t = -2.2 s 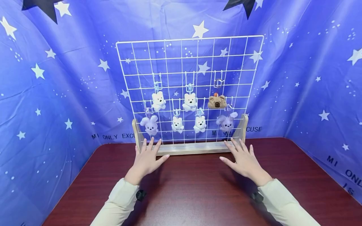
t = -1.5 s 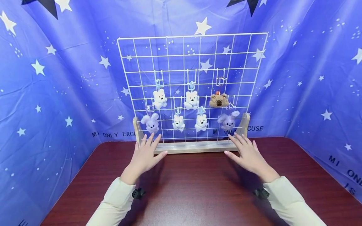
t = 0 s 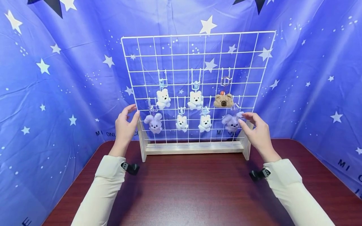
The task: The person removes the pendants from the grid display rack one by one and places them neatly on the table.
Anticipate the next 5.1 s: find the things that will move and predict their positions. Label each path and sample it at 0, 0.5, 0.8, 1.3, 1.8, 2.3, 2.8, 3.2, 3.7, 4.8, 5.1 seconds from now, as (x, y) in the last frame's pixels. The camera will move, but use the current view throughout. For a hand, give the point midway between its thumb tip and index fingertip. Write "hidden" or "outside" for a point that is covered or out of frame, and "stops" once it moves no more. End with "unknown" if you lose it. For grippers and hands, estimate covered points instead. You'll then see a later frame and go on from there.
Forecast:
purple plush bunny pendant: (232, 124) (232, 124) (232, 124) (232, 124) (229, 123) (229, 122) (230, 123) (231, 123) (232, 122) (228, 128) (219, 133)
left hand: (138, 108) (134, 103) (137, 101) (141, 102) (142, 105) stops
right hand: (245, 118) (244, 110) (243, 107) (240, 107) (240, 108) (240, 110) (238, 111) (238, 111) (239, 110) (236, 114) (225, 120)

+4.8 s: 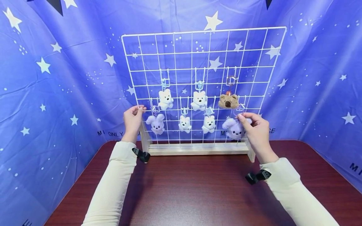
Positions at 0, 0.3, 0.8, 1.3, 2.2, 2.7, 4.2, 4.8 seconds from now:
purple plush bunny pendant: (234, 129) (224, 135) (205, 145) (188, 154) (168, 170) (166, 173) (170, 170) (172, 169)
right hand: (241, 115) (230, 122) (209, 133) (190, 143) (168, 160) (167, 162) (171, 157) (175, 150)

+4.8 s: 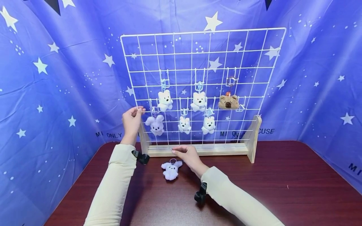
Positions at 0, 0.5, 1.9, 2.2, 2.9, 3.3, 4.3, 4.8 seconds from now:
brown plush capybara pendant: (228, 102) (228, 102) (228, 102) (228, 102) (228, 102) (227, 102) (230, 107) (224, 119)
right hand: (175, 152) (185, 141) (240, 86) (237, 84) (232, 86) (232, 85) (234, 88) (228, 101)

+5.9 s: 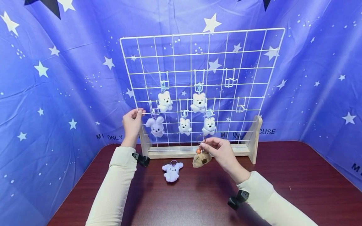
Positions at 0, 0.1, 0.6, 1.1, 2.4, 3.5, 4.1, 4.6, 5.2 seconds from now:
brown plush capybara pendant: (202, 159) (200, 161) (194, 176) (190, 184) (192, 175) stops
right hand: (204, 145) (203, 148) (195, 163) (191, 171) (194, 165) (203, 141) (216, 116) (213, 115) (211, 115)

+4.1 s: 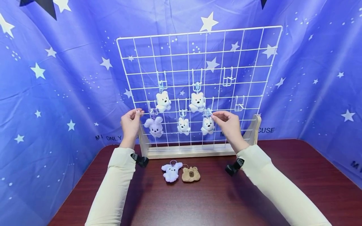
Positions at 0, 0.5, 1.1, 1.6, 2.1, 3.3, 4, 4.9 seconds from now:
white plush dog pendant: (208, 126) (207, 126) (205, 126) (205, 126) (206, 126) (209, 139) (211, 161) (209, 175)
right hand: (214, 115) (211, 115) (210, 115) (211, 114) (212, 115) (216, 125) (217, 148) (213, 163)

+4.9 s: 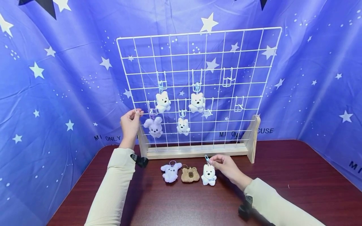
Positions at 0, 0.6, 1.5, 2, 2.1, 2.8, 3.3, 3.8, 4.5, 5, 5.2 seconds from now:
right hand: (212, 163) (209, 162) (207, 162) (208, 143) (208, 139) (207, 103) (203, 92) (200, 88) (199, 90) stops

